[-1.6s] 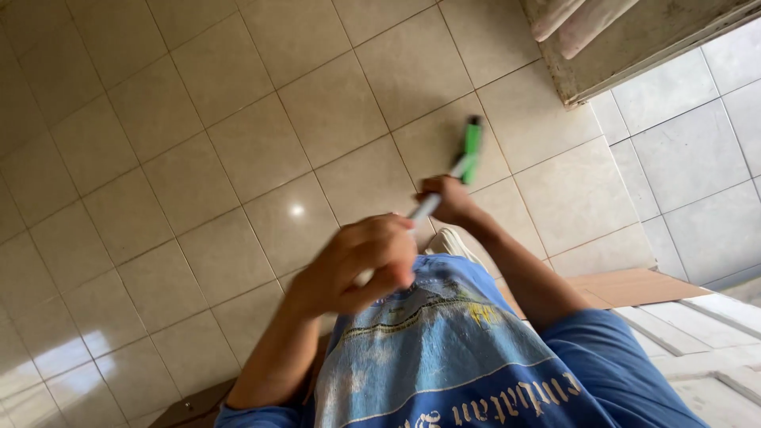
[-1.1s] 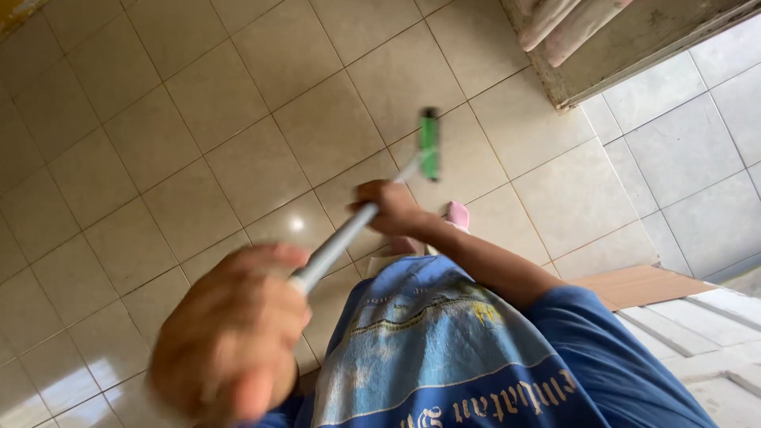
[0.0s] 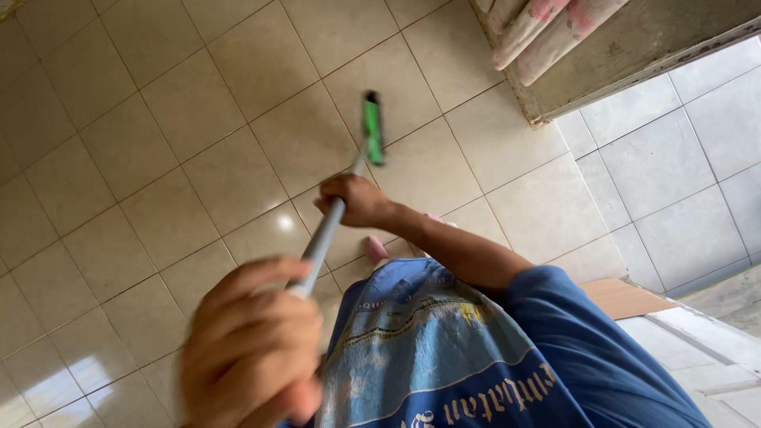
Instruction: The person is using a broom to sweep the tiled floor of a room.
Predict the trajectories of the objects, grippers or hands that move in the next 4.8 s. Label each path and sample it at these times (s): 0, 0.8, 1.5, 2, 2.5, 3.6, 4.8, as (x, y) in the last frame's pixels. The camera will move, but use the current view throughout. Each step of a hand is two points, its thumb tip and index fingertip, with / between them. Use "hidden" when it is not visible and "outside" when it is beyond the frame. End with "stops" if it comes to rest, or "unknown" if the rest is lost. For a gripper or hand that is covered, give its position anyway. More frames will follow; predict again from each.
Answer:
green broom with a grey handle: (337, 209) (457, 208) (468, 212) (335, 255) (371, 236) (436, 271) (417, 304)
left hand: (335, 379)/(318, 359) (383, 246)/(380, 257) (443, 252)/(439, 257) outside/(223, 419) (325, 346)/(321, 325) (409, 357)/(403, 351) (367, 400)/(363, 405)
right hand: (319, 206)/(334, 204) (443, 206)/(450, 207) (451, 215)/(462, 215) (331, 254)/(343, 248) (372, 226)/(386, 227) (429, 255)/(441, 255) (419, 281)/(430, 281)

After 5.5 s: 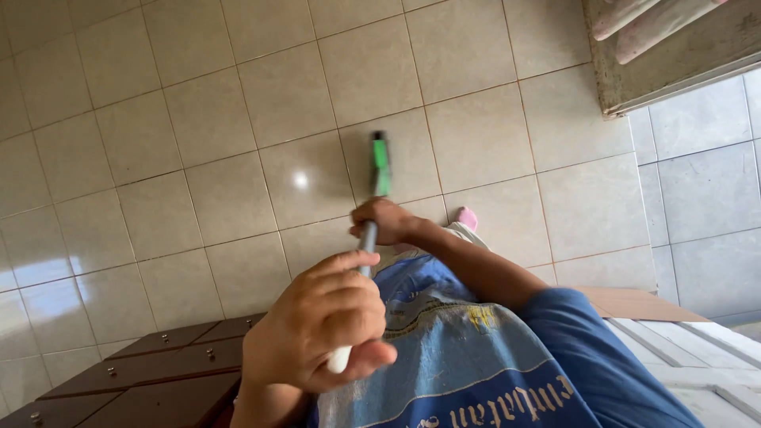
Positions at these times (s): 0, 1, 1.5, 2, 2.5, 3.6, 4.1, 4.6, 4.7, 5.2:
green broom with a grey handle: (370, 229) (368, 215) (450, 222) (370, 229) (493, 233) (444, 235) (332, 244) (396, 181) (348, 162) (344, 66)
left hand: (396, 342)/(371, 328) (375, 325)/(361, 313) (370, 254)/(370, 262) (406, 337)/(394, 329) (438, 255)/(442, 258) (380, 302)/(376, 304) (356, 360)/(338, 352) (311, 231)/(314, 235) (213, 227)/(230, 226) (291, 51)/(285, 61)
right hand: (354, 234)/(366, 228) (350, 219)/(364, 216) (440, 220)/(448, 219) (348, 229)/(358, 226) (484, 221)/(490, 224) (433, 224)/(439, 223) (322, 240)/(335, 234) (400, 180)/(410, 181) (355, 176)/(363, 173) (342, 114)/(354, 111)

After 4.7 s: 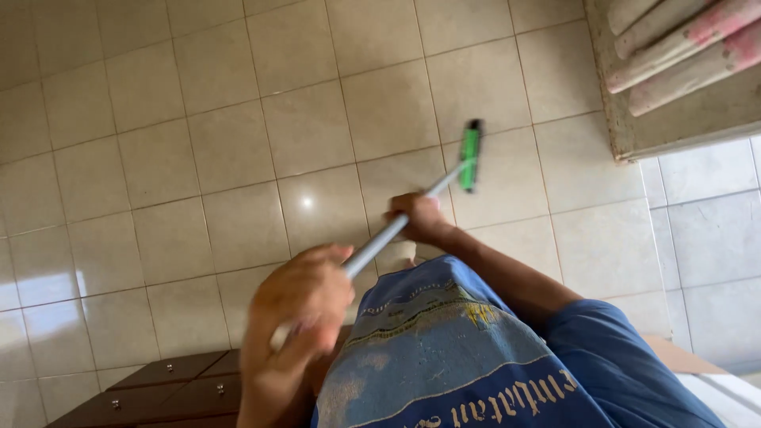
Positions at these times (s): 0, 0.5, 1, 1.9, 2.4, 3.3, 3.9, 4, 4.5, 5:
green broom with a grey handle: (400, 222) (395, 128) (371, 90) (388, 89) (319, 32) (330, 7) (449, 138) (424, 117) (368, 45) (449, 120)
left hand: (332, 331)/(327, 314) (380, 143)/(371, 150) (245, 7)/(265, 62) (299, 44)/(301, 67) (323, 16)/(297, 21) (358, 10)/(338, 9) (387, 90)/(389, 103) (347, 55)/(362, 50) (376, 12)/(359, 16) (375, 76)/(381, 89)
right hand: (389, 222)/(397, 219) (378, 162)/(390, 159) (365, 147)/(370, 140) (391, 126)/(402, 129) (309, 70)/(322, 70) (314, 45)/(331, 48) (446, 162)/(453, 166) (417, 148)/(424, 151) (346, 89)/(360, 91) (441, 145)/(451, 149)

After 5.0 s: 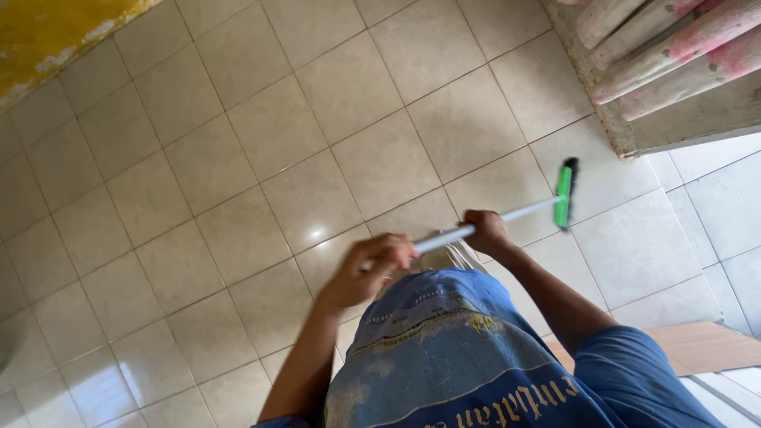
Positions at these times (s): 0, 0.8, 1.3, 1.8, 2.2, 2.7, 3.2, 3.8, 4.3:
green broom with a grey handle: (466, 231) (417, 234) (307, 177) (388, 96) (390, 74) (356, 30) (373, 37) (416, 43) (310, 44)
left hand: (397, 257)/(405, 263) (355, 264)/(355, 269) (188, 256)/(210, 260) (342, 84)/(334, 87) outside/(290, 50) outside/(320, 2) outside/(284, 10) outside outside/(204, 19)
right hand: (457, 228)/(468, 229) (416, 233)/(426, 234) (314, 180)/(328, 181) (383, 127)/(396, 129) (378, 118)/(393, 121) (343, 73)/(359, 74) (369, 82)/(383, 89) (406, 85)/(417, 90) (312, 96)/(327, 97)

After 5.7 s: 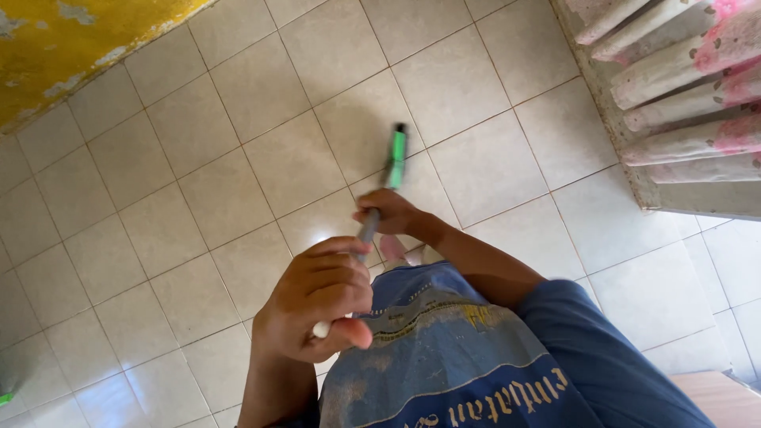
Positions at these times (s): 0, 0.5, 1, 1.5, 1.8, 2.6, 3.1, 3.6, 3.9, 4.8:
green broom with a grey handle: (372, 218) (443, 229) (390, 213) (445, 213) (308, 187) (293, 111) outside outside outside outside
left hand: (369, 347)/(357, 314) (367, 248)/(383, 257) (437, 300)/(408, 289) (379, 227)/(396, 230) (270, 268)/(272, 270) (118, 75)/(160, 93) outside outside outside outside
right hand: (356, 217)/(371, 214) (431, 227)/(442, 234) (369, 218)/(386, 215) (437, 214)/(448, 215) (303, 196)/(321, 192) (318, 136)/(328, 138) (276, 55)/(290, 53) (327, 1)/(343, 8) outside outside

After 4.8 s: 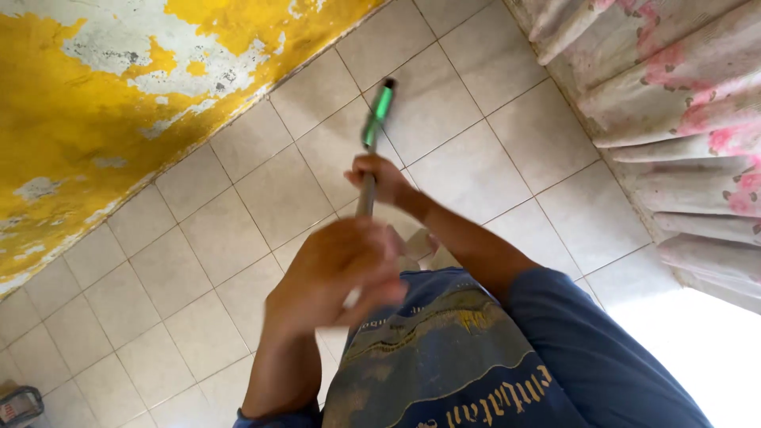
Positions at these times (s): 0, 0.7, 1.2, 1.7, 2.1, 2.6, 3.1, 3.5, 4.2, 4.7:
green broom with a grey handle: (369, 183) (401, 220) (275, 182) (361, 185) (288, 71) (417, 81) outside (477, 9) outside outside
left hand: (409, 294)/(387, 276) (292, 217)/(315, 226) (235, 242)/(227, 242) (248, 194)/(269, 205) (293, 118)/(285, 109) (344, 20)/(337, 39) outside outside outside outside
right hand: (348, 176)/(363, 180) (408, 220)/(414, 224) (287, 187)/(296, 185) (379, 190)/(386, 192) (286, 92)/(300, 91) (415, 111)/(422, 125) outside/(408, 3) (448, 68)/(457, 75) (508, 54)/(512, 48) (448, 27)/(464, 45)

